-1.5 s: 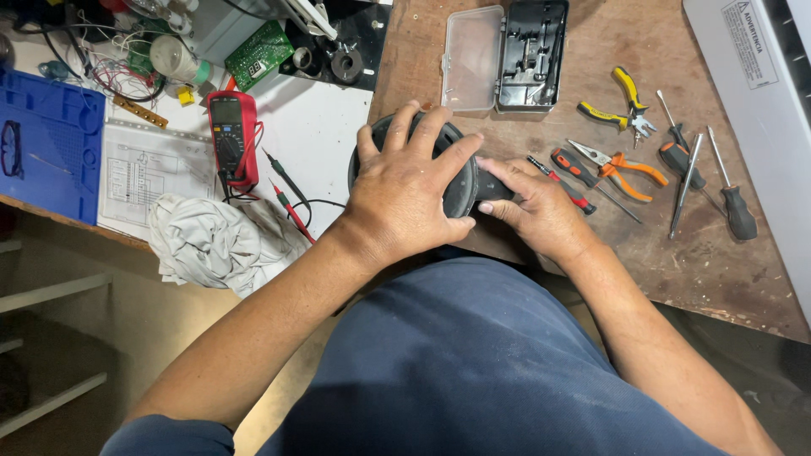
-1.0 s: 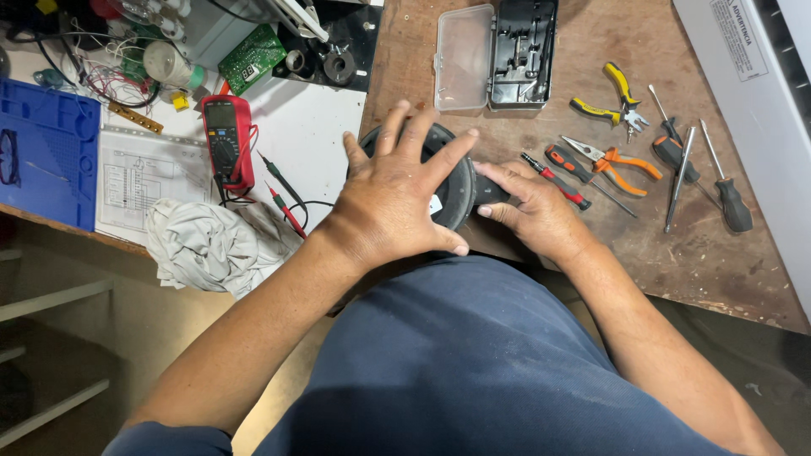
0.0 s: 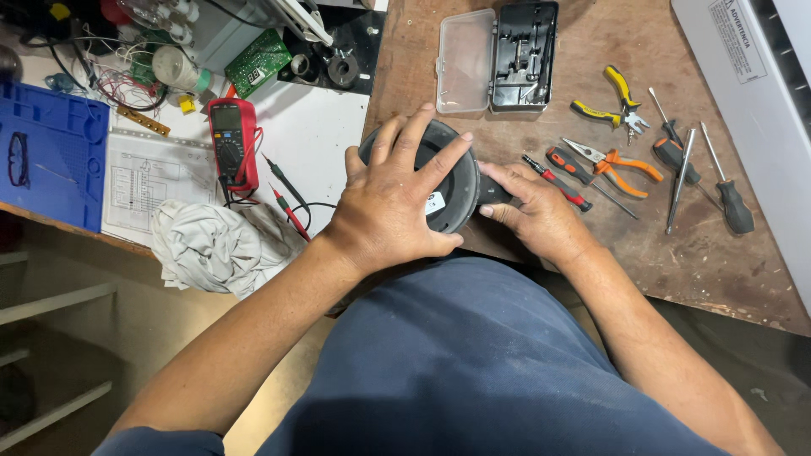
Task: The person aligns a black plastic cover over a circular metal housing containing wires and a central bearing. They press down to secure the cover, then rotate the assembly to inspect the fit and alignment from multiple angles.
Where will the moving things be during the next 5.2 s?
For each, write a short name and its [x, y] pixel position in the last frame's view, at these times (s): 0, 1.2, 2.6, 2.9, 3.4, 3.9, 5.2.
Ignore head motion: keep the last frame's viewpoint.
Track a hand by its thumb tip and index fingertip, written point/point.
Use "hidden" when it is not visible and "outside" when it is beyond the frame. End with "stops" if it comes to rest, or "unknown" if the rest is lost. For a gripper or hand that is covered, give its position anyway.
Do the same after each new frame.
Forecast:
round black plastic base cover: [422, 180] [429, 198] [390, 175] [395, 176] [402, 177] [418, 190] [434, 191]
metal kettle body with black handle: [490, 190] [496, 197] [402, 114] [392, 110] [387, 112] [399, 123] [401, 130]
left hand: [455, 248]/[470, 139] [428, 206]/[398, 125] [358, 174]/[342, 163] [349, 166]/[336, 148] [364, 186]/[344, 144] [379, 195]/[359, 155] [410, 242]/[375, 177]
right hand: [483, 212]/[479, 166] [468, 212]/[470, 160] [411, 172]/[432, 112] [421, 164]/[433, 103] [434, 153]/[440, 109] [457, 155]/[469, 139] [472, 159]/[472, 127]

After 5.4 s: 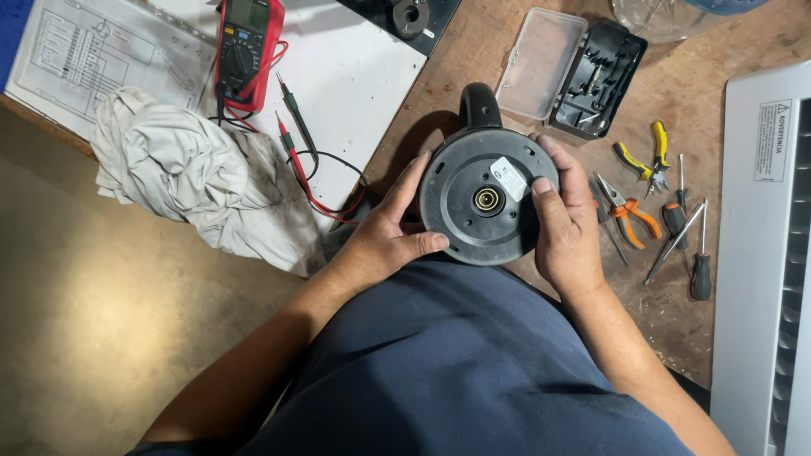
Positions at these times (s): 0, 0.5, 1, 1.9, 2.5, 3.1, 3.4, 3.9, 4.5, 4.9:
round black plastic base cover: [489, 196] [487, 202] [495, 201] [511, 206] [519, 206] [515, 190] [526, 190] [528, 199] [525, 172] [529, 183]
metal kettle body with black handle: [480, 119] [483, 123] [490, 122] [502, 126] [519, 131] [510, 118] [515, 123] [519, 135] [514, 236] [514, 247]
left hand: [446, 239]/[425, 153] [451, 236]/[430, 152] [456, 177]/[448, 145] [502, 194]/[485, 139] [471, 254]/[511, 178] [482, 258]/[497, 171] [494, 259]/[494, 173] [485, 261]/[504, 201] [485, 240]/[478, 186] [489, 251]/[488, 192]
right hand: [542, 181]/[547, 140] [541, 189]/[546, 142] [575, 177]/[552, 139] [576, 176]/[560, 134] [585, 176]/[567, 131] [578, 155]/[560, 121] [600, 147]/[578, 120] [618, 138]/[573, 133] [540, 185]/[547, 180] [534, 167]/[540, 158]

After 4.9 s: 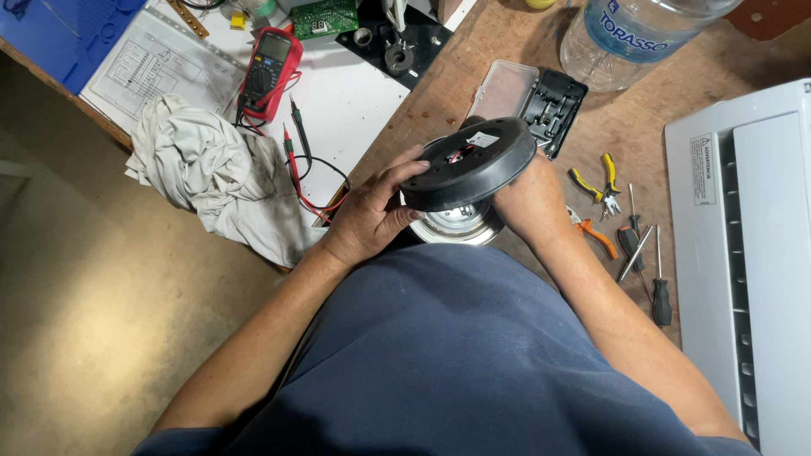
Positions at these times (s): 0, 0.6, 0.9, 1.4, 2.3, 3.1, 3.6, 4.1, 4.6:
round black plastic base cover: [468, 163] [469, 177] [479, 192] [477, 192] [464, 155] [458, 146] [451, 177] [436, 205] [424, 202]
metal kettle body with black handle: [456, 220] [464, 231] [473, 128] [467, 127] [449, 210] [454, 202] [447, 236] [462, 144] [453, 143]
left hand: [427, 210]/[429, 162] [426, 225]/[434, 176] [423, 219]/[443, 192] [412, 209]/[440, 193] [402, 169]/[415, 130] [404, 156]/[413, 116] [382, 185]/[408, 139] [396, 214]/[403, 156] [377, 218]/[396, 151]
right hand: [476, 156]/[484, 153] [490, 172]/[496, 165] [490, 188]/[487, 159] [478, 187]/[478, 164] [475, 169]/[478, 157] [503, 165]/[489, 168] [485, 200]/[508, 152] [456, 220]/[491, 172] [454, 206]/[478, 173]

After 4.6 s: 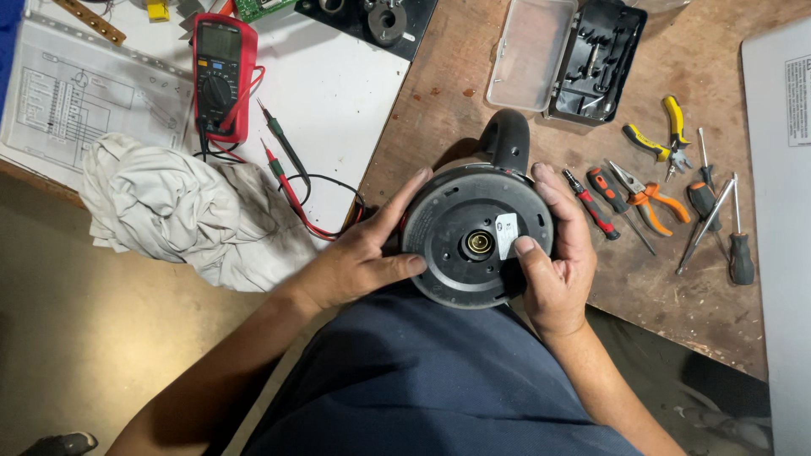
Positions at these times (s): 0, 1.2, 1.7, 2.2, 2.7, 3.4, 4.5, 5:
round black plastic base cover: [478, 239] [495, 222] [487, 229] [487, 227] [488, 231] [491, 221] stops
metal kettle body with black handle: [502, 155] [504, 136] [497, 145] [495, 144] [495, 147] [502, 135] stops
left hand: [425, 275]/[425, 176] [451, 224]/[452, 151] [445, 288]/[439, 161] [440, 307]/[434, 163] [444, 260]/[441, 164] [450, 231]/[443, 150] [447, 208]/[453, 144] [450, 200]/[462, 136]
right hand: [517, 238]/[538, 185] [563, 203]/[565, 171] [516, 298]/[570, 202] [521, 288]/[562, 193] [522, 289]/[574, 197] [482, 308]/[584, 204] [475, 307]/[569, 195] [478, 302]/[570, 195]

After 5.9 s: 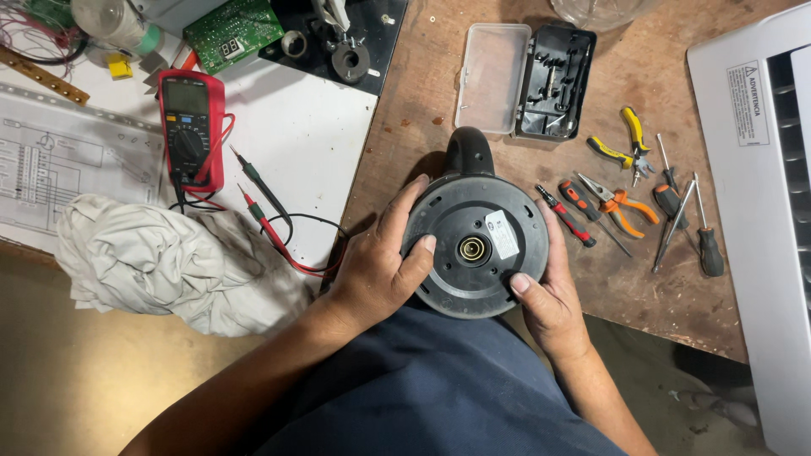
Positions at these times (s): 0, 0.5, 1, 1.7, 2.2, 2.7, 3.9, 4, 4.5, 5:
left hand: [429, 239]/[424, 176] [433, 237]/[425, 181] [431, 238]/[427, 179] [455, 247]/[444, 176] [450, 233]/[450, 173] [439, 235]/[441, 179] [452, 243]/[438, 178] [449, 248]/[434, 184] [460, 250]/[440, 185] [461, 249]/[439, 183]
right hand: [518, 277]/[546, 202] [505, 281]/[545, 204] [502, 275]/[547, 200] [506, 273]/[545, 202] [523, 267]/[544, 203] [517, 262]/[539, 198] [594, 196]/[600, 180] [594, 182]/[598, 168] [458, 109]/[469, 97] [465, 97]/[468, 87]

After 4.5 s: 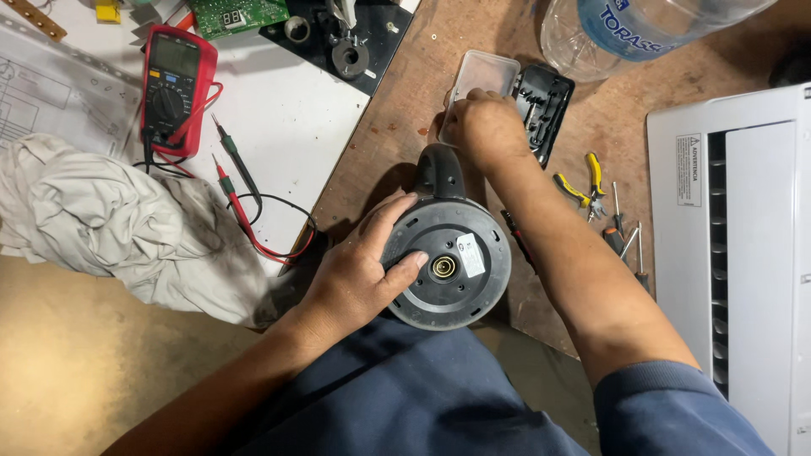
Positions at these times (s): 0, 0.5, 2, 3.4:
round black plastic base cover: [442, 265] [449, 259] [459, 249] [454, 257]
metal kettle body with black handle: [441, 184] [439, 182] [422, 178] [434, 180]
left hand: [424, 255]/[416, 191] [425, 254]/[415, 189] [438, 243]/[419, 180] [432, 253]/[416, 189]
right hand: [443, 126]/[456, 118] [452, 116]/[456, 108] [467, 227]/[461, 216] [466, 238]/[466, 228]

